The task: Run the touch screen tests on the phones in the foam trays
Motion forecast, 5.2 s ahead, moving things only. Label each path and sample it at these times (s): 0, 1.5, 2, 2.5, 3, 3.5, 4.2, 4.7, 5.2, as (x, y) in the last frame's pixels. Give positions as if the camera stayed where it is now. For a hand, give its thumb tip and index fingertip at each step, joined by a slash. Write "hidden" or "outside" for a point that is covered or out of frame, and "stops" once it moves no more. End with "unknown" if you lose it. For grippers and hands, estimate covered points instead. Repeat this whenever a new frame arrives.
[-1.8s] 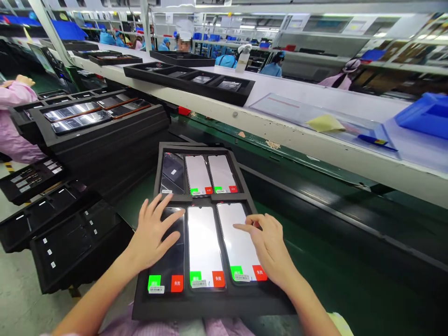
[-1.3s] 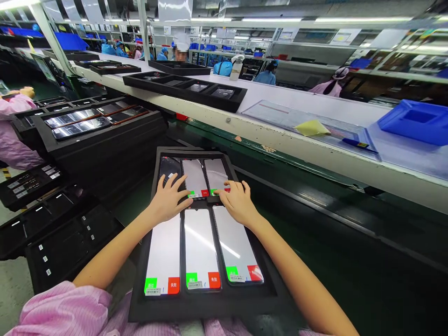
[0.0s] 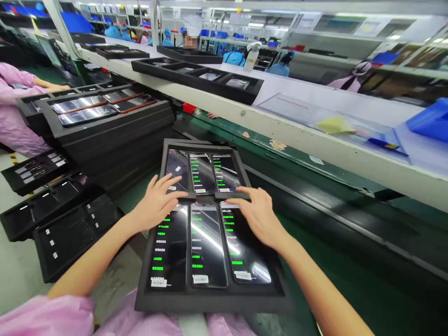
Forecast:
left hand: (176, 199)/(186, 197) (194, 174)/(197, 181) (193, 170)/(199, 175) (162, 233)/(162, 206) (166, 222)/(155, 195) (159, 245)/(149, 210) (154, 257)/(147, 213) (161, 255)/(149, 214) (149, 247)/(166, 240)
right hand: (242, 205)/(226, 205) (239, 174)/(227, 180) (235, 177)/(226, 186) (260, 247)/(242, 250) (264, 249)/(243, 247) (246, 273)/(227, 266) (224, 275)/(208, 270) (225, 276)/(209, 269) (261, 253)/(242, 242)

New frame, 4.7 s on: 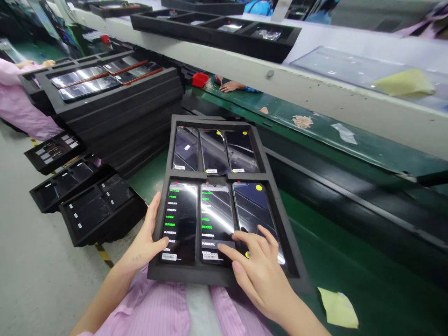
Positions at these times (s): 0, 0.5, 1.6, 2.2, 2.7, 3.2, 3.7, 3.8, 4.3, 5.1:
left hand: (171, 233)/(158, 194) (159, 226)/(175, 220) (218, 164)/(223, 154) (199, 194)/(209, 192) (151, 202)/(166, 195) (138, 218)/(152, 210) (149, 238)/(168, 231) (155, 241)/(174, 235) (157, 226)/(175, 225) (157, 239)/(173, 245)
right hand: (237, 257)/(220, 249) (279, 237)/(257, 225) (231, 231)/(217, 228) (255, 158)/(242, 162) (249, 157)/(238, 161) (223, 153)/(214, 158) (259, 218)/(238, 212) (248, 235)/(229, 230) (240, 227)/(226, 227) (239, 241)/(226, 249)

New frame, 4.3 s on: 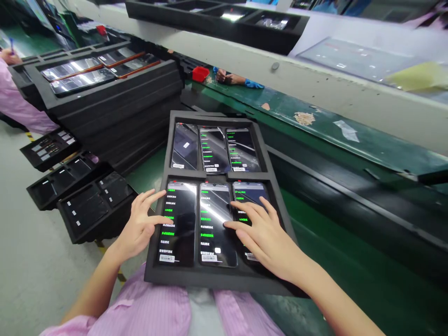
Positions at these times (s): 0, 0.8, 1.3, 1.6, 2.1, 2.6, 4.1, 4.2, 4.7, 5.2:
left hand: (153, 229)/(173, 226) (153, 242)/(170, 246) (154, 241)/(172, 246) (156, 240)/(173, 244) (169, 233)/(176, 239) (204, 250)/(212, 232) (166, 188)/(158, 168) (167, 190)/(157, 169) (167, 198)/(156, 175) (167, 210)/(155, 182)
right hand: (239, 229)/(225, 228) (239, 243)/(226, 251) (241, 243)/(227, 252) (239, 243)/(226, 251) (238, 234)/(225, 238) (278, 239)/(262, 247) (225, 156)/(215, 157) (241, 149)/(228, 154) (274, 163)/(254, 166) (275, 188)/(253, 187)

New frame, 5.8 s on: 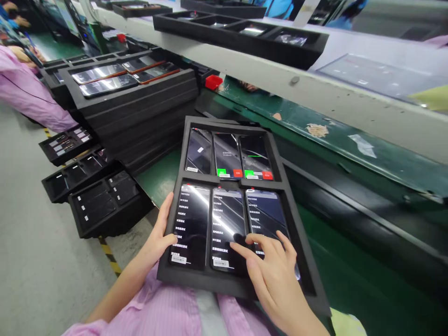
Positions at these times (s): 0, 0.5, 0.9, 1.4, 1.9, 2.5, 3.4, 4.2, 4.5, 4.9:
left hand: (174, 238)/(170, 194) (180, 231)/(173, 195) (181, 229)/(173, 194) (183, 240)/(172, 200) (181, 244)/(172, 200) (174, 214)/(168, 189) (220, 160)/(220, 162) (224, 166)/(224, 168) (224, 164)/(225, 165) (180, 207)/(172, 183)
right hand: (250, 261)/(231, 245) (249, 257)/(231, 243) (291, 265)/(268, 247) (297, 248)/(272, 232) (260, 273)/(237, 261) (295, 278)/(270, 267) (274, 160)/(258, 163) (277, 162)/(261, 164) (271, 162)/(256, 165) (300, 235)/(272, 227)

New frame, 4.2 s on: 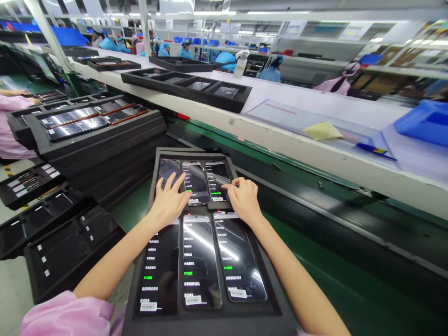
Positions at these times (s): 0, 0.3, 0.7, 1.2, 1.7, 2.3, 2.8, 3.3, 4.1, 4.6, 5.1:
left hand: (187, 195)/(190, 195) (187, 193)/(191, 193) (145, 244)/(138, 218) (146, 272)/(135, 235) (144, 283)/(138, 236) (175, 217)/(181, 207) (158, 210)/(162, 198) (144, 290)/(133, 245) (143, 282)/(134, 246) unknown
right hand: (231, 186)/(222, 187) (227, 187)/(218, 189) (253, 253)/(234, 249) (238, 299)/(218, 286) (223, 298)/(204, 284) (231, 203)/(221, 203) (226, 204)/(216, 203) (202, 304)/(193, 295) (244, 310)/(223, 289) (346, 334)/(306, 292) outside

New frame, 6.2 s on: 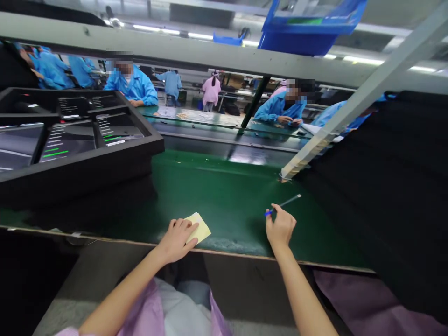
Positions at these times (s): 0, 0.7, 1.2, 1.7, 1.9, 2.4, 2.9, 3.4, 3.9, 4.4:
pen with blue cap: (283, 204) (273, 214) (242, 216) (217, 197) stops
left hand: (199, 239)/(202, 230) (196, 233)/(207, 222) stops
right hand: (271, 212)/(271, 206) (265, 206)/(258, 198) (228, 203)/(225, 199) (202, 207)/(210, 213) stops

